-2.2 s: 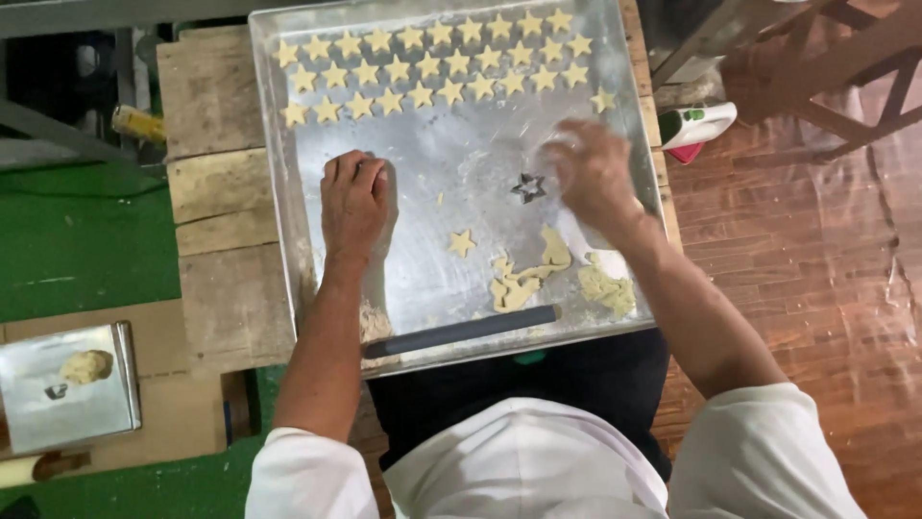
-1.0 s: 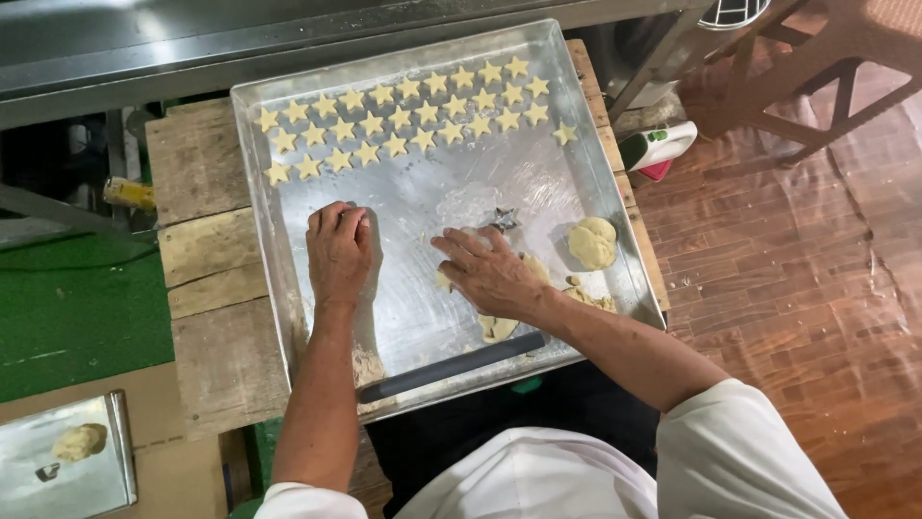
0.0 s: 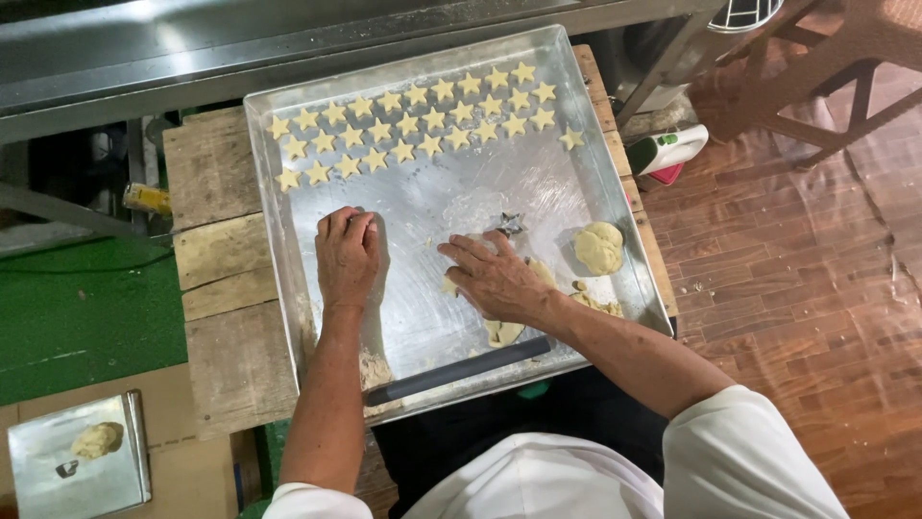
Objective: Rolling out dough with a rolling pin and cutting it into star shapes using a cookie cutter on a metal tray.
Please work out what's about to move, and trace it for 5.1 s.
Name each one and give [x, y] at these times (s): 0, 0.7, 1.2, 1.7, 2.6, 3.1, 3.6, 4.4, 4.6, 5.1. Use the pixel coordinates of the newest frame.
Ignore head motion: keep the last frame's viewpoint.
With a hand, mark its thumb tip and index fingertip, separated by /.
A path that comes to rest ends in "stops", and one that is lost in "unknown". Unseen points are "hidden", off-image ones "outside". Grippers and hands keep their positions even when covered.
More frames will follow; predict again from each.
star-shaped dough cutout: [449, 285] [450, 286] [522, 177] [536, 156] [533, 149] stops
right hand: [459, 289]/[458, 275] [458, 286]/[458, 276] [528, 182]/[533, 169] [551, 165]/[550, 150] [551, 157]/[545, 138] [579, 155]/[576, 132] [578, 145]/[571, 134] [554, 152]/[553, 141] [547, 159]/[545, 145] [547, 157]/[545, 142]

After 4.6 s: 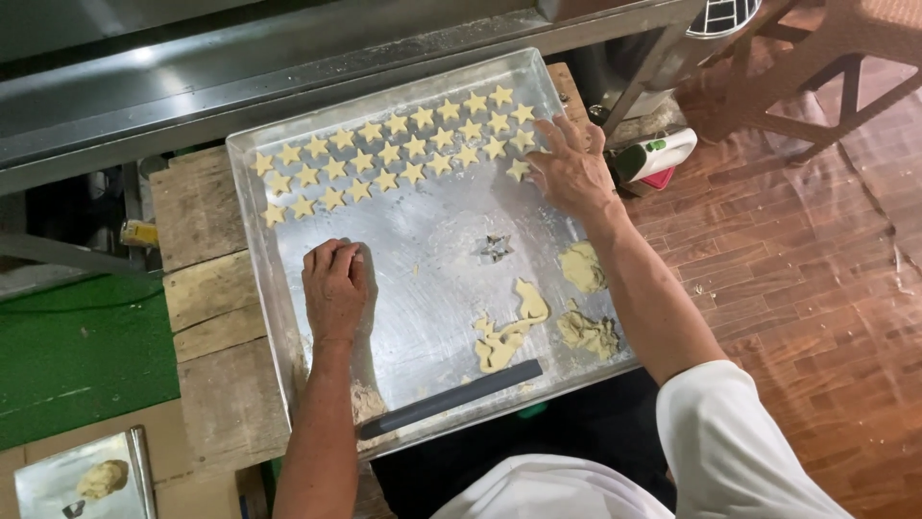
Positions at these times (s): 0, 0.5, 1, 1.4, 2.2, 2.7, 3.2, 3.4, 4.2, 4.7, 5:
piece of leftover dough: [509, 332] [509, 332] [509, 332] [509, 332] [509, 332] [509, 332] [509, 332] [509, 332] [509, 332] [500, 344] [477, 332]
right hand: [531, 178]/[528, 164] [531, 176]/[528, 161] [549, 170]/[530, 167] [544, 165]/[536, 157] [568, 152]/[559, 148] [569, 159]/[549, 150] [537, 171]/[531, 160] [537, 176]/[528, 164] [532, 177]/[529, 159] [502, 365]/[488, 304] [489, 323]/[474, 323]

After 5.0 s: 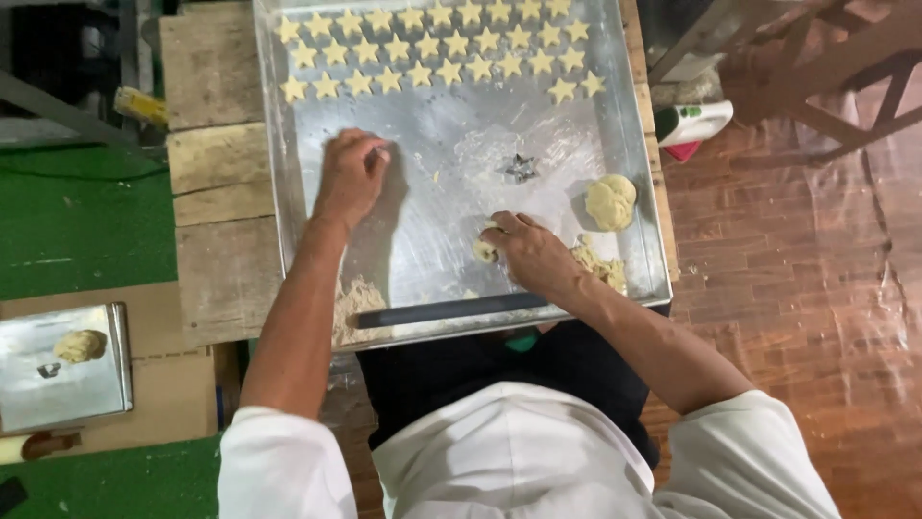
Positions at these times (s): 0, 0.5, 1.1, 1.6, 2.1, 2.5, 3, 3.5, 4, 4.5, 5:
piece of leftover dough: [490, 245] [475, 186] [473, 182] [462, 189] [472, 176] [478, 186] [477, 175] [470, 172] [473, 193] [473, 173] [473, 176]
left hand: [383, 156]/[384, 148] [495, 230]/[476, 168] [468, 184]/[471, 164] [460, 179]/[464, 180] [478, 191]/[463, 156] [467, 178]/[475, 198] [476, 191]/[478, 162] [469, 186]/[467, 187] [464, 193]/[460, 177] [461, 176]/[462, 153] [468, 182]/[471, 164]
right hand: [499, 244]/[484, 240] [496, 154]/[475, 145] [472, 190]/[469, 179] [454, 192]/[452, 181] [480, 176]/[484, 170] [486, 172]/[476, 171] [483, 182]/[486, 145] [473, 186]/[466, 159] [478, 192]/[469, 187] [485, 167]/[473, 158] [480, 180]/[473, 172]

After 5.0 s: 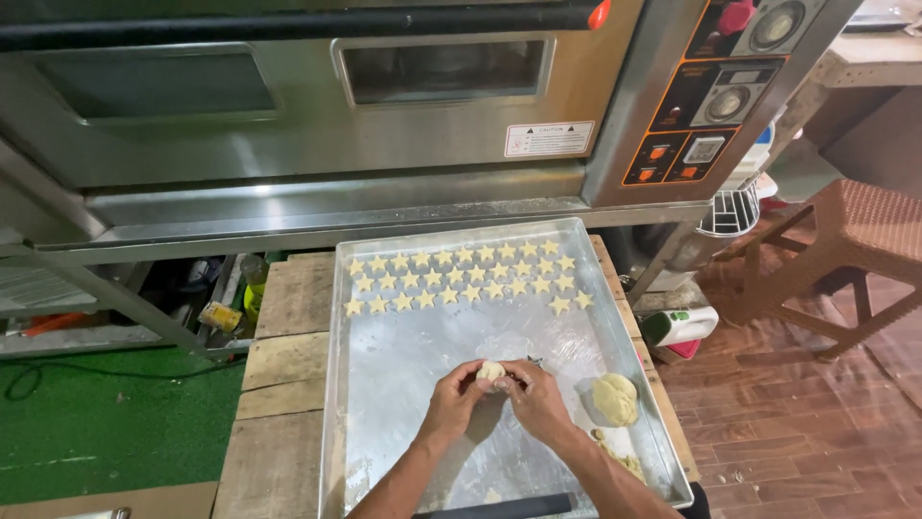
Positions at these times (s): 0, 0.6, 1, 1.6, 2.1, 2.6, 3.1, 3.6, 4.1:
left hand: [488, 378]/[490, 363] [482, 370]/[494, 381] [496, 379]/[496, 367] [499, 378]/[497, 369] [472, 367]/[486, 383] [475, 364]/[488, 366] [490, 380]/[495, 378] [491, 384]/[491, 369] [494, 384]/[489, 355]
right hand: [498, 376]/[491, 370] [497, 398]/[492, 373] [504, 373]/[504, 368] [505, 371]/[509, 383] [497, 383]/[500, 345] [503, 375]/[501, 366] [506, 359]/[498, 369] stops

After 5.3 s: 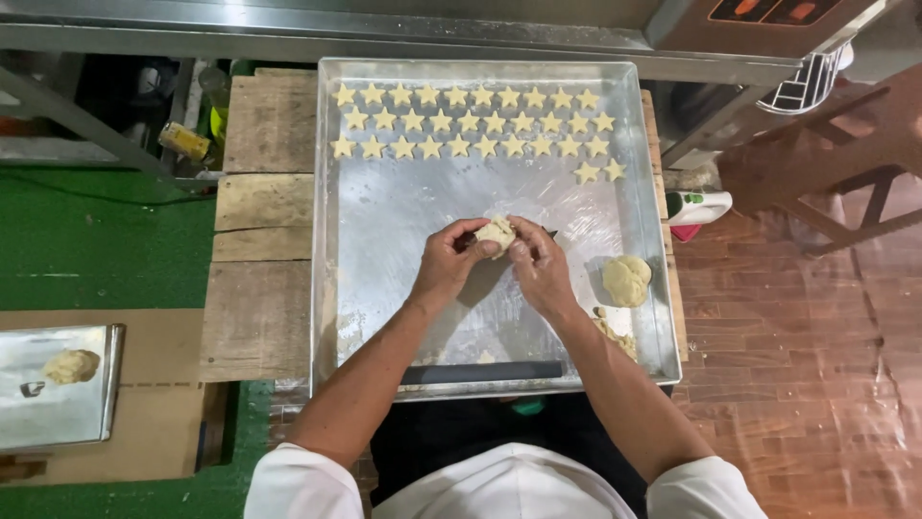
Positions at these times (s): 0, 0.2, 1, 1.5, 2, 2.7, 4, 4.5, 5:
piece of leftover dough: [496, 235] [509, 255] [499, 243] [505, 236] [500, 252] [500, 240] [507, 237] [496, 250] [500, 239]
left hand: [501, 243]/[491, 224] [516, 265]/[510, 241] [493, 239]/[493, 235] [500, 245]/[493, 223] [497, 242]/[495, 238] [492, 237]/[491, 223] [500, 244]/[502, 237] [490, 234]/[498, 240] [503, 244]/[488, 215]
right hand: [513, 240]/[508, 222] [525, 229]/[513, 231] [499, 252]/[502, 239] [499, 251]/[512, 225] [499, 254]/[500, 242] [491, 262]/[506, 222] [499, 259]/[515, 218] [500, 245]/[504, 262] [502, 256]/[514, 214]

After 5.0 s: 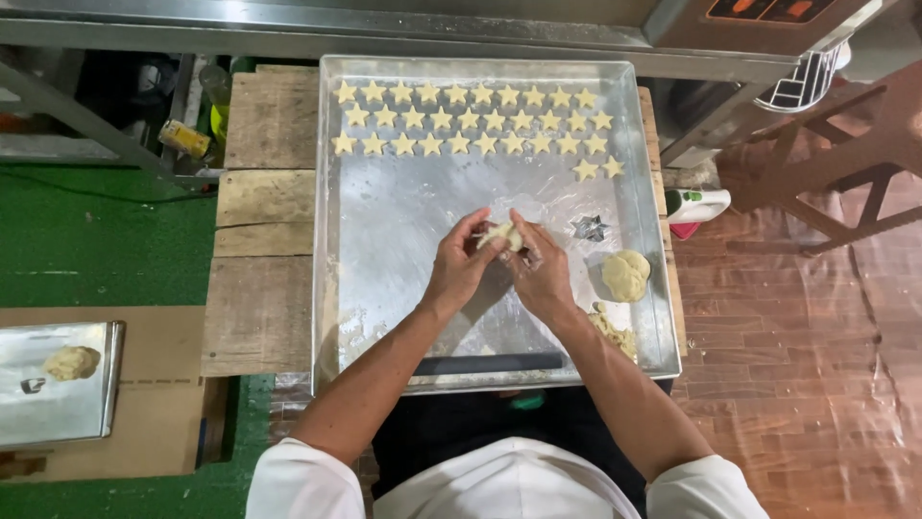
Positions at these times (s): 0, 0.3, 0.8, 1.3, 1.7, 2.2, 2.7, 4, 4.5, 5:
left hand: [504, 240]/[489, 213] [490, 233]/[496, 235] [493, 229]/[489, 229] [489, 229]/[503, 232] [489, 229]/[494, 225] [486, 225]/[489, 215] [493, 236]/[491, 222] [490, 233]/[501, 240] [488, 233]/[500, 252] [483, 228]/[486, 213]
right hand: [503, 253]/[515, 211] [502, 247]/[509, 223] [491, 254]/[523, 202] [508, 235]/[524, 222] [493, 255]/[508, 212] [513, 234]/[519, 219] [493, 253]/[504, 228] [506, 254]/[524, 210] [500, 255]/[508, 240] [501, 245]/[504, 223]

